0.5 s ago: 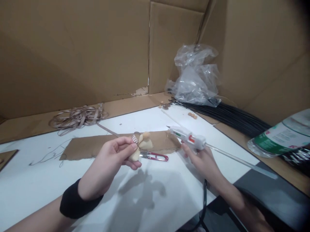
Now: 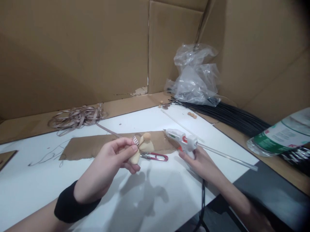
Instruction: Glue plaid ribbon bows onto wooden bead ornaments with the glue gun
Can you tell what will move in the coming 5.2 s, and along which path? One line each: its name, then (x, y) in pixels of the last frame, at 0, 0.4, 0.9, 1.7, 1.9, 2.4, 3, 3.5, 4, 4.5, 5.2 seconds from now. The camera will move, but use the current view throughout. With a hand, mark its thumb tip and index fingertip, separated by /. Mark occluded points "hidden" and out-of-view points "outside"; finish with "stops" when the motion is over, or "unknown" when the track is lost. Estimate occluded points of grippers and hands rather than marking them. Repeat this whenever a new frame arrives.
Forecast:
beige bow ornament with beads and plaid ribbon: (140, 146) (149, 160) (150, 163) (152, 158) (155, 156) (151, 156) (152, 158) (151, 157) (148, 157) (150, 153) (149, 154)
left hand: (140, 146)/(138, 150) (148, 158)/(145, 165) (152, 163)/(149, 171) (150, 166)/(152, 165) (153, 173)/(157, 165) (144, 160)/(149, 160) (149, 163)/(151, 165) (150, 161)/(151, 169) (146, 153)/(144, 163) (147, 155)/(148, 159) (150, 154)/(153, 160)
right hand: (182, 153)/(182, 144) (168, 175)/(160, 187) (161, 171)/(155, 175) (156, 166)/(157, 169) (158, 164)/(161, 166) (162, 157)/(160, 149) (150, 164)/(155, 168) (151, 156)/(154, 161) (147, 156)/(153, 157) (150, 154)/(158, 150) (151, 156)/(159, 152)

